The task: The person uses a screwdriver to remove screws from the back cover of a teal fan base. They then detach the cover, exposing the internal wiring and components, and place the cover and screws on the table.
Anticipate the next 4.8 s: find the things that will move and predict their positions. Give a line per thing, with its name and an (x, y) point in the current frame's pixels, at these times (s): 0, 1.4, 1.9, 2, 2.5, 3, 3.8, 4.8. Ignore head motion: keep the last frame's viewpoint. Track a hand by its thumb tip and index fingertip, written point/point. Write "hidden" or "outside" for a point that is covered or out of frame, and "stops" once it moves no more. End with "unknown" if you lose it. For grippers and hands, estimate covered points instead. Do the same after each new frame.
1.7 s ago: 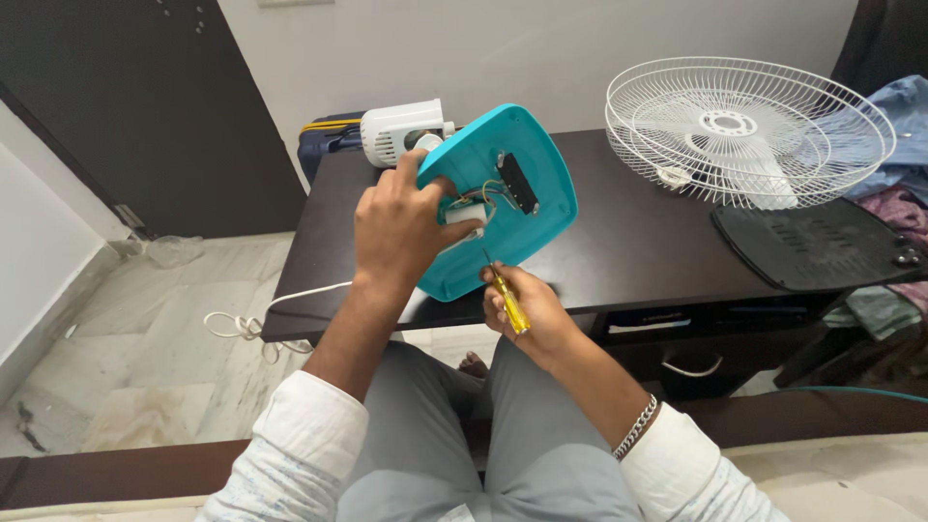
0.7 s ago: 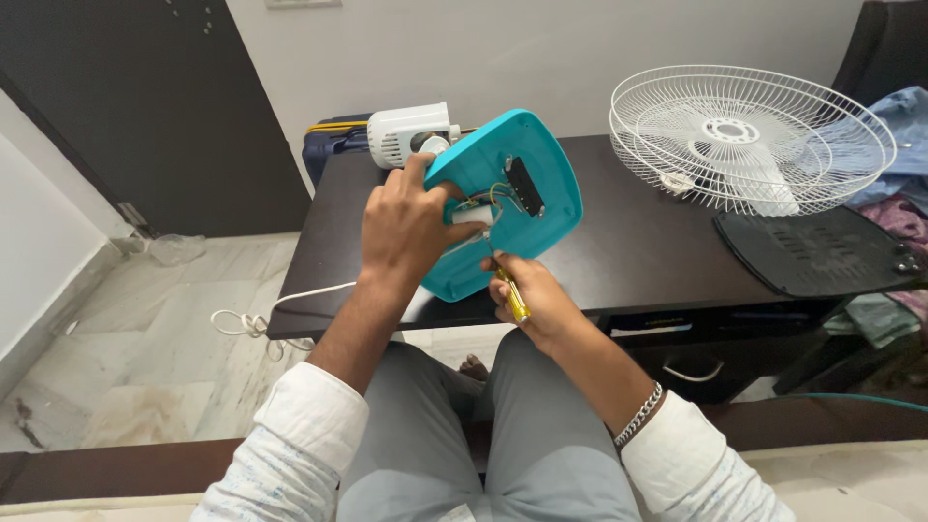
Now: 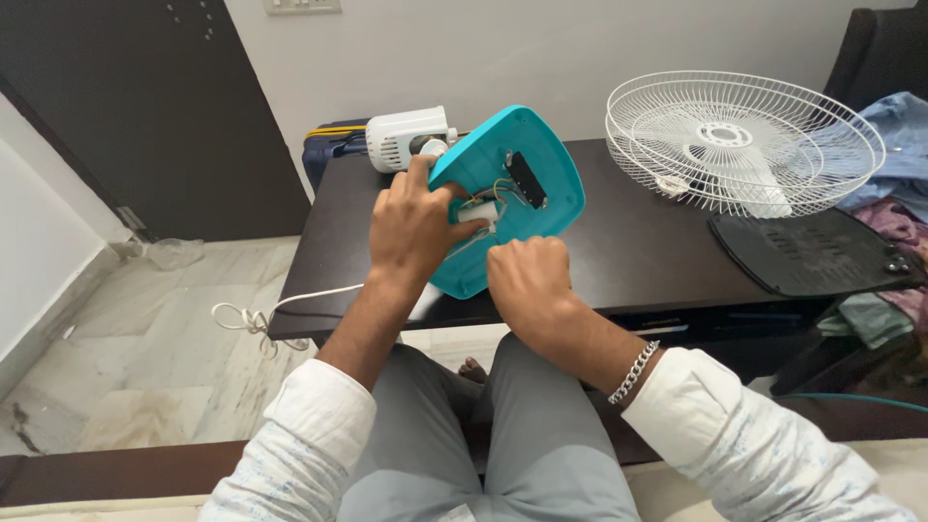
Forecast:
table fan with teal base: (502, 202) (501, 199) (500, 200) (501, 198) (503, 198) (481, 213) (461, 222) (472, 207)
yellow-handled screwdriver: (499, 241) (511, 287) (509, 287) (510, 285) (513, 246) (516, 200) (591, 170) (536, 225)
left hand: (483, 231)/(461, 195) (485, 223)/(459, 191) (484, 223)/(459, 192) (485, 223)/(460, 191) (486, 221)/(466, 192) (468, 209)/(443, 205) (308, 146)/(281, 142) (324, 149)/(306, 135)
right hand: (512, 273)/(514, 290) (505, 250)/(495, 272) (504, 248)/(491, 269) (502, 245)/(491, 267) (515, 259)/(518, 273) (527, 208)/(543, 215) (542, 188)/(579, 181) (545, 242)/(538, 242)

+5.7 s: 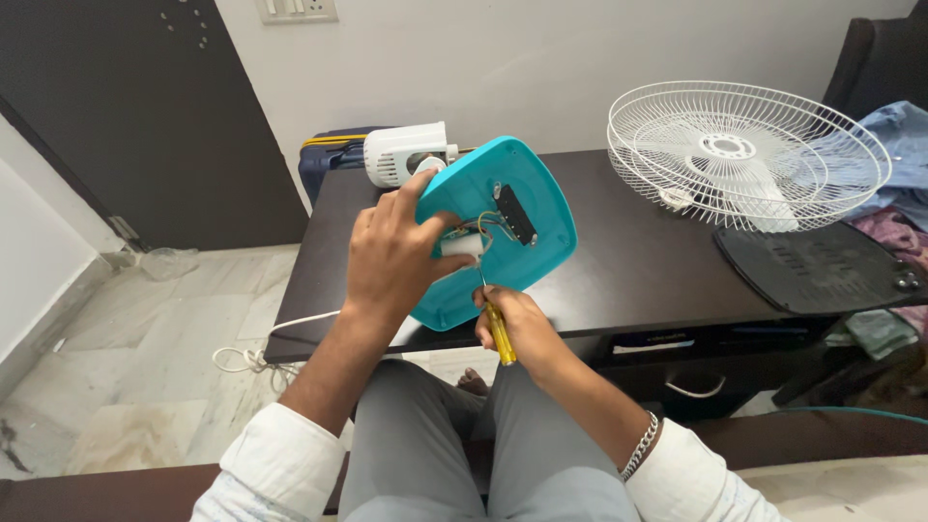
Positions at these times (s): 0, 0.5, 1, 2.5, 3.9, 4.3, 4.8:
table fan with teal base: (486, 235) (487, 233) (494, 229) (488, 230) (486, 231) (490, 232) (510, 230)
yellow-handled screwdriver: (496, 323) (500, 327) (510, 315) (531, 335) (496, 320) (497, 317) (508, 285)
left hand: (467, 265)/(449, 221) (471, 269)/(449, 220) (470, 264)/(462, 216) (466, 253)/(454, 224) (466, 253)/(451, 224) (470, 255)/(457, 225) (483, 250)/(469, 221)
right hand: (492, 287)/(477, 306) (492, 292)/(482, 313) (496, 283)/(473, 296) (522, 293)/(510, 321) (487, 284)/(477, 303) (492, 280)/(480, 294) (522, 288)/(527, 304)

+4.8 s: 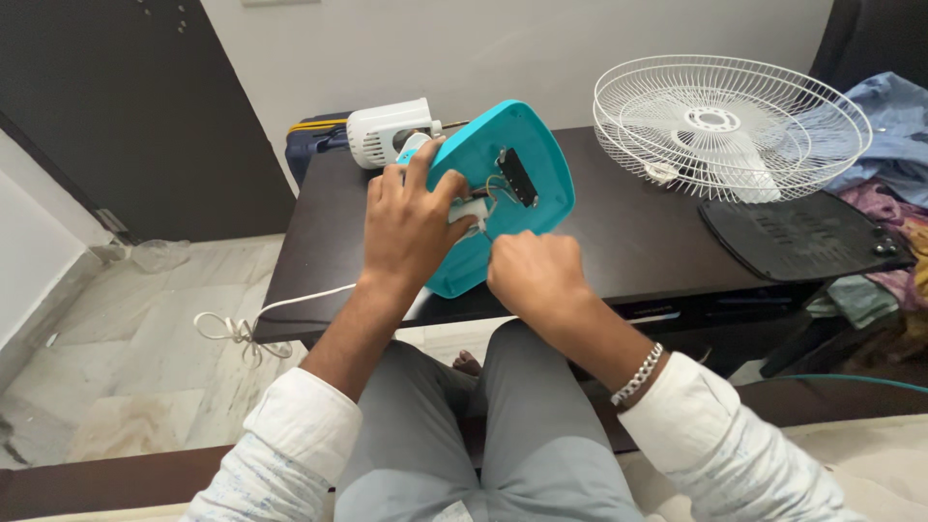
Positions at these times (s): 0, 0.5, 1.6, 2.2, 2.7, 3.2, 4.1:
table fan with teal base: (496, 200) (501, 195) (461, 207) stops
yellow-handled screwdriver: (496, 258) (507, 223) (575, 194) (573, 201) (604, 205) (614, 267) (796, 242)
small screw: hidden hidden hidden hidden (467, 226) (574, 261) hidden
left hand: (470, 223)/(456, 193) (475, 223)/(463, 205) (480, 244)/(465, 235) (476, 246)/(462, 240) (465, 233)/(462, 221) (569, 275)/(570, 265) (716, 254)/(725, 241)
right hand: (510, 261)/(516, 277) (512, 235)/(525, 240) (553, 203)/(569, 202) (551, 207)/(569, 215) (568, 190)/(595, 215) (578, 268)/(565, 256) (760, 251)/(765, 244)

